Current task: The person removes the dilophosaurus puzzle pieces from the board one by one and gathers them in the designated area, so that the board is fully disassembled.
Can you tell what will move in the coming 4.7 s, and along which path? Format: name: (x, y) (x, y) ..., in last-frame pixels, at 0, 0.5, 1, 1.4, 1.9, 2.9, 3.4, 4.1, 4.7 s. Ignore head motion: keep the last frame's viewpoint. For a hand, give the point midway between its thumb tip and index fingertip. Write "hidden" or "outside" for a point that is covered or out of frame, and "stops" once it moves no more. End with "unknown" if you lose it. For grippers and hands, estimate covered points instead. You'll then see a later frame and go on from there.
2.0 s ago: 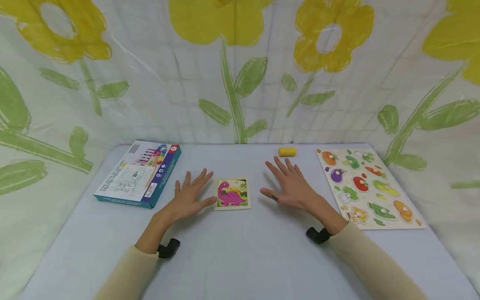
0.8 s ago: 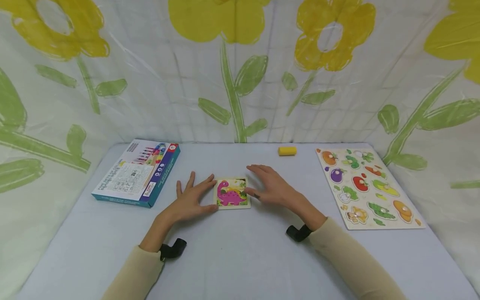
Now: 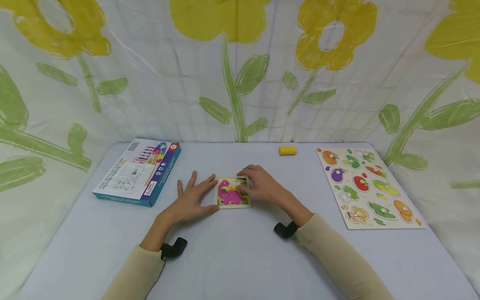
right hand: (234, 183) (226, 185) (222, 181) stops

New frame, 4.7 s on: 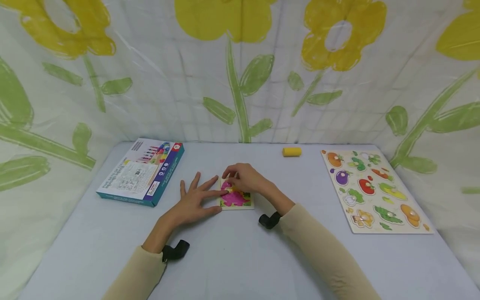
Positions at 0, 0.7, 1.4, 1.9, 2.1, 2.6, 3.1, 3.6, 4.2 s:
pink dinosaur head puzzle piece: (227, 184) (229, 183) (256, 185) (262, 185) (262, 185) (262, 184) (262, 184) (262, 185) hidden
right hand: (222, 180) (227, 178) (256, 180) (260, 181) (260, 181) (260, 180) (261, 180) (258, 178) (235, 183)

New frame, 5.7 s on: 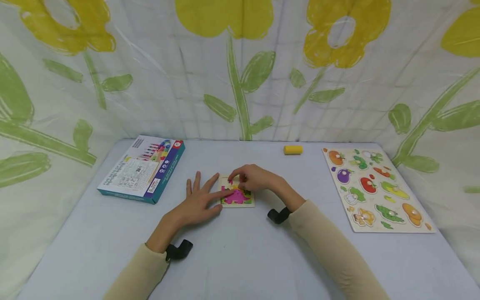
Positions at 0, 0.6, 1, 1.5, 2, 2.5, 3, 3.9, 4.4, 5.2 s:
cream puzzle piece with pink spot: (235, 182) (235, 182) (235, 181) (234, 181) (235, 181) (241, 180) (256, 181) (274, 182) stops
right hand: (231, 185) (231, 180) (233, 178) (233, 178) (233, 177) (241, 176) (256, 177) (273, 178) stops

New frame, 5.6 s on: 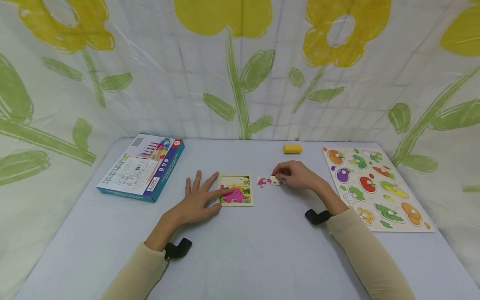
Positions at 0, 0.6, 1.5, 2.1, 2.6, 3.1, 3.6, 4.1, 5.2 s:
right hand: (272, 177) (273, 177) (246, 183) (240, 186) (240, 186) (240, 185) (242, 177) (242, 176) (253, 175)

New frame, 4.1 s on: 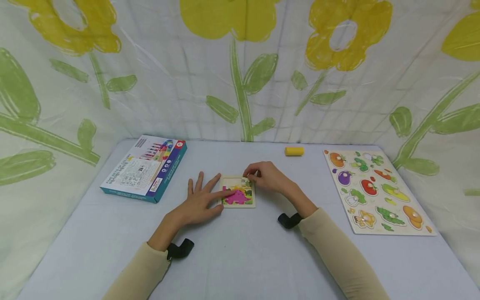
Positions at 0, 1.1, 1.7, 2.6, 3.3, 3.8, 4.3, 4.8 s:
green foliage corner puzzle piece: (246, 182) (256, 182) (274, 182) (289, 183) stops
right hand: (243, 178) (255, 177) (272, 178) (287, 179) stops

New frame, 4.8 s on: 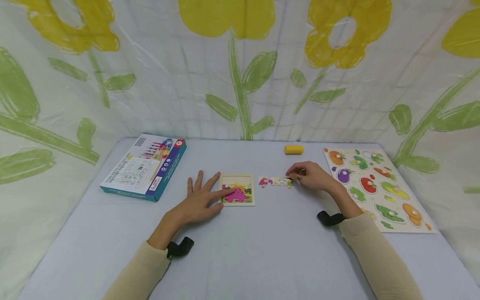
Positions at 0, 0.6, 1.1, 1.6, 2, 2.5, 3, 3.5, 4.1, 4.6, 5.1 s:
pink dinosaur neck puzzle piece: hidden hidden (229, 189) (229, 189) (229, 189) (229, 189) (229, 189) (228, 188) (229, 188) (234, 187) (249, 190)
right hand: (286, 176) (269, 177) (244, 183) (232, 186) (231, 188) (230, 188) (229, 188) (229, 186) (228, 185) (235, 184) (251, 187)

